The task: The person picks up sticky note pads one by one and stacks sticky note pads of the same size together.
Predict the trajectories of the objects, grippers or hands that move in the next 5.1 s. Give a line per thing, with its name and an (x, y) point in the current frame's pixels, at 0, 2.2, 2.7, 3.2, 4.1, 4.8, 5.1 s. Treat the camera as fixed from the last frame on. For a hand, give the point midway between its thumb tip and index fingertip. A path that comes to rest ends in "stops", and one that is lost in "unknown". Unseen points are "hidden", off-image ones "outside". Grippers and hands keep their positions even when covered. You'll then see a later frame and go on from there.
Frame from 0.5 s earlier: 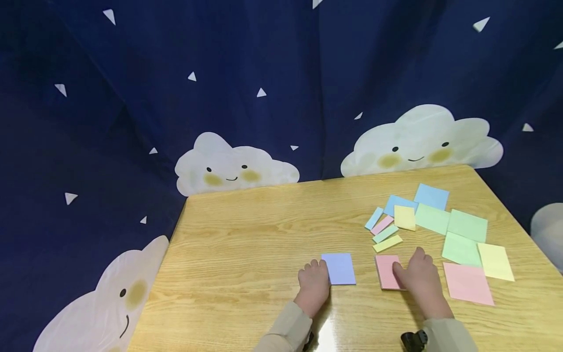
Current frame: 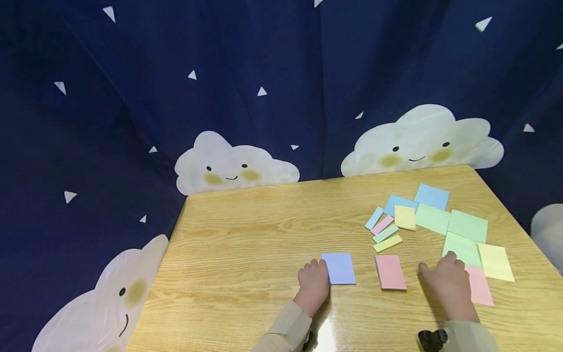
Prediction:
pink square sticky note pad: (469, 284) (467, 281) (459, 281) (452, 281) (439, 282) (430, 278) (427, 268)
right hand: (437, 261) (464, 283) unknown

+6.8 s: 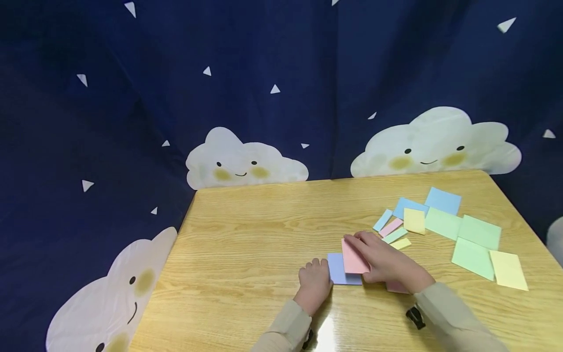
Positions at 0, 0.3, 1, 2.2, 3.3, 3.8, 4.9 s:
pink square sticky note pad: (358, 256) (348, 260) (343, 265) stops
left hand: (329, 275) (326, 273) (334, 264) (332, 265) (331, 278) stops
right hand: (358, 253) (347, 257) (342, 262) (342, 264) (369, 241) (400, 228) (481, 252)

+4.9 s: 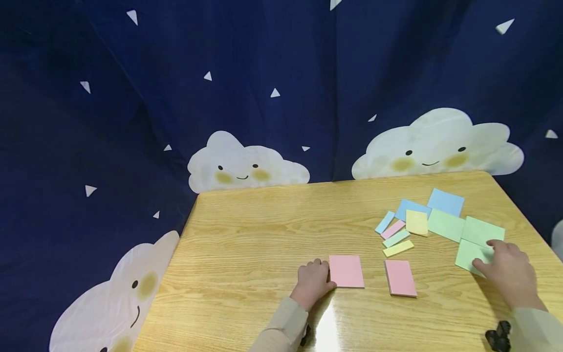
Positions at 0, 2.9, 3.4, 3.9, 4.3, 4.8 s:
yellow rectangular sticky note pad: hidden hidden (516, 271) (507, 265) (501, 262) (490, 257)

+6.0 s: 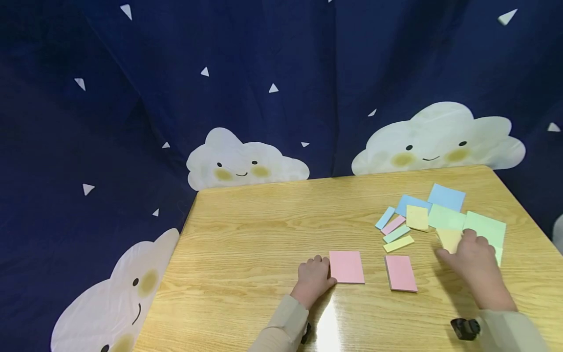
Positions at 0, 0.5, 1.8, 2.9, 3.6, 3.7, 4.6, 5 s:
yellow rectangular sticky note pad: (453, 244) (438, 245) (415, 254) (400, 270) stops
right hand: (454, 243) (440, 244) (417, 252) (402, 273) (428, 242) (431, 239) (437, 243) (445, 241)

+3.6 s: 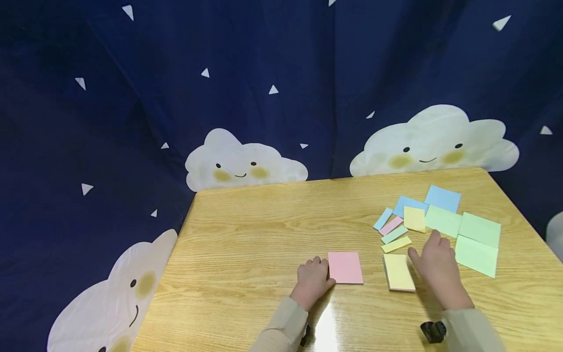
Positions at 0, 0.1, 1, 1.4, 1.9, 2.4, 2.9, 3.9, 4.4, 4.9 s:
right hand: (425, 242) (428, 240) (435, 243) (442, 241) (457, 238) (468, 246) (469, 253) (473, 257) (469, 263) (466, 263)

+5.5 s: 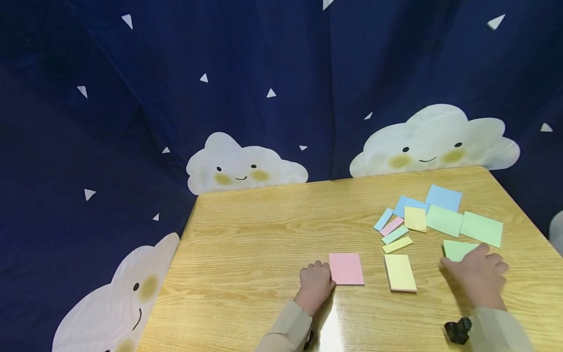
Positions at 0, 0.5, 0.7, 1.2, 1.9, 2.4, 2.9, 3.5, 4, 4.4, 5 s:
green square sticky note pad: (463, 256) (455, 249) (452, 248) (440, 245) (407, 241) (384, 237) (369, 235) (352, 244) (346, 257) (344, 264) (344, 267)
right hand: (463, 255) (457, 249) (452, 247) (442, 245) (409, 239) (387, 234) (373, 234) (353, 242) (347, 257) (345, 263) (345, 265)

